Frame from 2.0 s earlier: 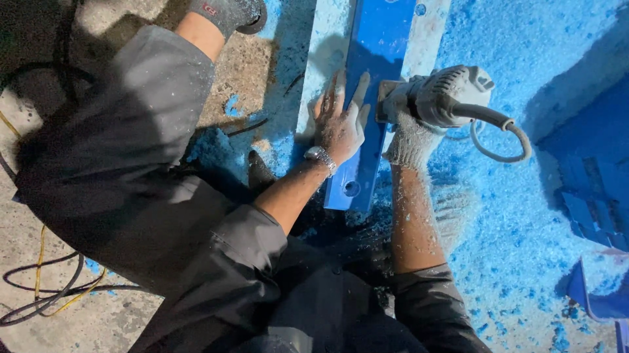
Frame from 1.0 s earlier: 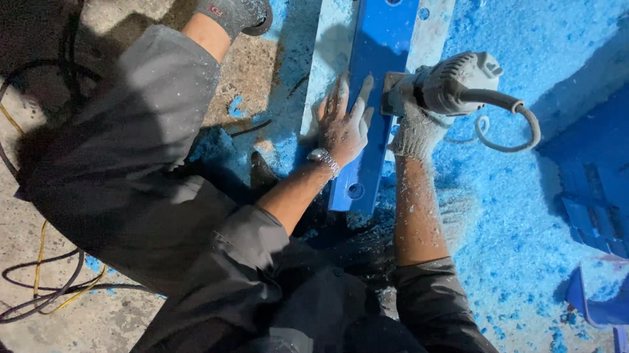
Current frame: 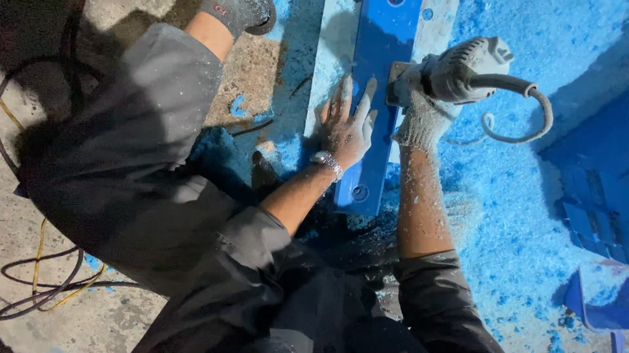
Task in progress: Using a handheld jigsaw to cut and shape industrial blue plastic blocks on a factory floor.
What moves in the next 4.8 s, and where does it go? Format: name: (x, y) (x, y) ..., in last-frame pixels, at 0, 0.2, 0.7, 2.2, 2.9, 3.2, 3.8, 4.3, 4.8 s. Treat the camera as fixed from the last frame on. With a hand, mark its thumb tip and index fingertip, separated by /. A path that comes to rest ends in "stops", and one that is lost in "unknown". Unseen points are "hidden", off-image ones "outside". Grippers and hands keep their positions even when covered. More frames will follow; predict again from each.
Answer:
gray handheld power trimmer: (450, 76) (450, 72) (453, 66) (425, 172) (453, 76) (452, 76) (432, 150) (430, 153) (434, 147)
blue plastic block with two holes: (378, 98) (379, 99) (378, 99) (377, 100) (379, 100) (381, 102) (371, 148) (368, 154) (368, 153)
left hand: (370, 117)/(368, 87) (368, 118)/(367, 88) (370, 118)/(367, 88) (367, 114)/(371, 84) (392, 139)/(376, 92) (394, 148)/(372, 101) (378, 200)/(361, 165) (384, 97)/(395, 68) (384, 94)/(394, 71)
right hand: (414, 75)/(436, 65) (416, 73)/(436, 65) (413, 67)/(427, 67) (395, 162)/(403, 159) (415, 78)/(435, 67) (420, 81)/(439, 67) (399, 150)/(416, 138) (398, 156)/(410, 150) (396, 147)/(417, 133)

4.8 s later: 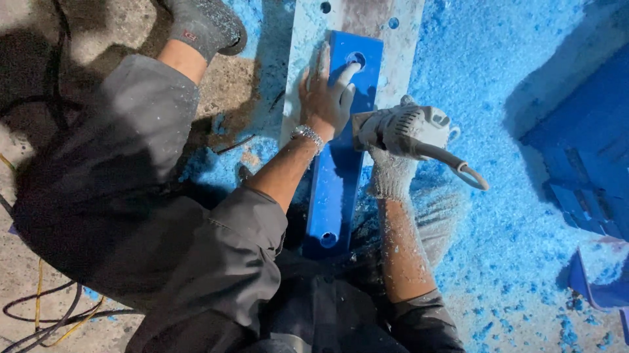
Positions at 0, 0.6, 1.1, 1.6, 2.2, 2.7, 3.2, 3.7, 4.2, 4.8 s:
gray handheld power trimmer: (404, 131) (405, 126) (405, 123) (407, 117) (406, 110) (407, 105) (407, 97) (407, 90) (412, 82) (416, 72)
right hand: (367, 136)/(387, 120) (371, 134)/(381, 130) (369, 122)/(395, 104) (373, 121)/(396, 105) (371, 111)/(390, 99) (373, 107)/(390, 96) (371, 100)/(389, 87) (370, 91)/(388, 78) (374, 85)/(396, 73) (378, 76)/(400, 64)

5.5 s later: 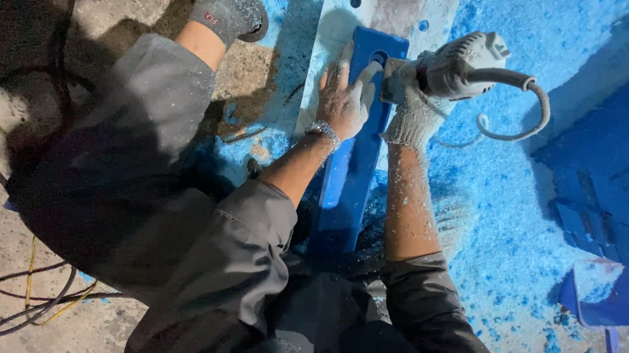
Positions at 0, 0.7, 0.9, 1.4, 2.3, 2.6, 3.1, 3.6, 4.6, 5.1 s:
gray handheld power trimmer: (447, 72) (451, 64) (455, 59) (457, 50) (437, 110) (454, 73) (468, 47) (473, 35) (463, 23) (442, 98)
blue plastic block with two holes: (358, 144) (358, 147) (359, 146) (359, 149) (355, 149) (357, 148) (363, 149) (363, 150) (359, 154) (355, 158)
right hand: (408, 70)/(424, 66) (414, 60)/(418, 61) (415, 60)/(423, 60) (411, 59)/(415, 62) (399, 102)/(408, 100) (413, 69)/(423, 68) (415, 54)/(415, 59) (411, 54)/(420, 60) (413, 41)/(421, 40) (406, 88)/(414, 84)

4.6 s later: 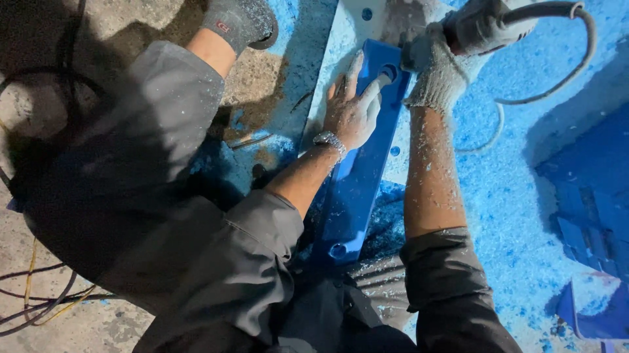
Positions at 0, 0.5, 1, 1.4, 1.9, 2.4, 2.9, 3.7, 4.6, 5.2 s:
gray handheld power trimmer: (472, 29) (451, 101) (467, 39) (428, 174) (399, 197) (444, 108) (461, 42) (461, 182) (468, 186) (460, 170)
blue plastic block with two holes: (366, 155) (362, 159) (360, 160) (359, 161) (360, 166) (358, 160) (361, 160) (367, 162) (413, 114) (461, 57)
left hand: (376, 99)/(381, 82) (369, 103)/(381, 79) (371, 102)/(377, 86) (369, 103)/(381, 86) (371, 105)/(384, 87) (367, 96)/(367, 66) (369, 95)/(374, 65) (346, 178)/(329, 148) (351, 141)/(335, 144) (399, 77)/(371, 85)
right hand: (421, 46)/(429, 45) (416, 91)/(424, 87) (440, 31)/(464, 29) (410, 164)/(440, 153) (384, 183)/(400, 178) (408, 102)/(417, 103) (444, 36)/(468, 29) (487, 191)/(486, 183) (487, 195)/(467, 162) (478, 176)/(469, 153)

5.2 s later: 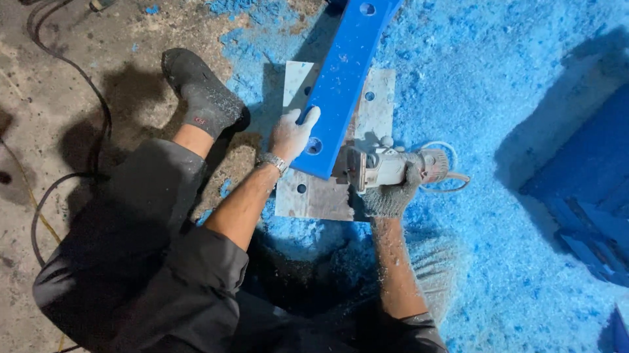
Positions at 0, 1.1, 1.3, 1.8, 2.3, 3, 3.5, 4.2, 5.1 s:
gray handheld power trimmer: (398, 168) (390, 159) (390, 164) (382, 175) (376, 170) (381, 176) (401, 181) (463, 223) (471, 222)
blue plastic block with two holes: (341, 80) (360, 4) outside outside outside outside outside stops
left hand: (317, 109)/(305, 122) (315, 90)/(324, 71) (324, 66)/(330, 44) (351, 4)/outside (360, 18)/outside (360, 3)/outside (355, 82)/(353, 74) (601, 235)/(626, 216) outside/(617, 156)
right hand: (414, 169)/(401, 151) (408, 160)/(393, 143) (404, 165)/(388, 147) (402, 179)/(386, 157) (396, 174)/(380, 153) (401, 180)/(381, 158) (421, 182)/(410, 164) (476, 231)/(473, 219) (470, 215)/(467, 198)

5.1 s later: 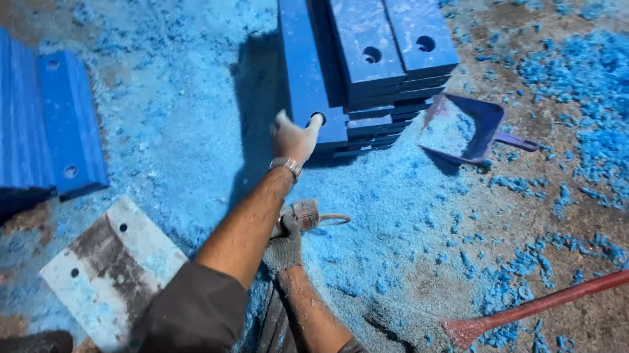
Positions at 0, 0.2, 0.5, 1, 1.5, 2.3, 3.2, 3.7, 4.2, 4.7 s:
gray handheld power trimmer: (295, 218) (293, 214) (292, 206) (295, 240) (273, 230) (284, 222) (287, 222) (282, 218) stops
blue plastic block with two holes: (304, 54) (302, 60) (311, 86) (301, 134) (168, 275) (182, 272) (181, 244) (175, 246) (161, 257) (160, 255)
gray metal plate with four holes: (118, 275) (118, 275) (118, 275) (118, 275) (118, 275) (118, 275) (118, 275) (118, 275) (118, 275) (167, 245)
left hand: (320, 117)/(282, 110) (317, 131)/(305, 142) (307, 126)/(312, 138) (289, 155)/(284, 174) (163, 311)/(167, 317) (184, 304)/(196, 309) (187, 271)/(198, 279) (185, 277)/(193, 281) (231, 314)/(206, 302) (232, 297)/(211, 298)

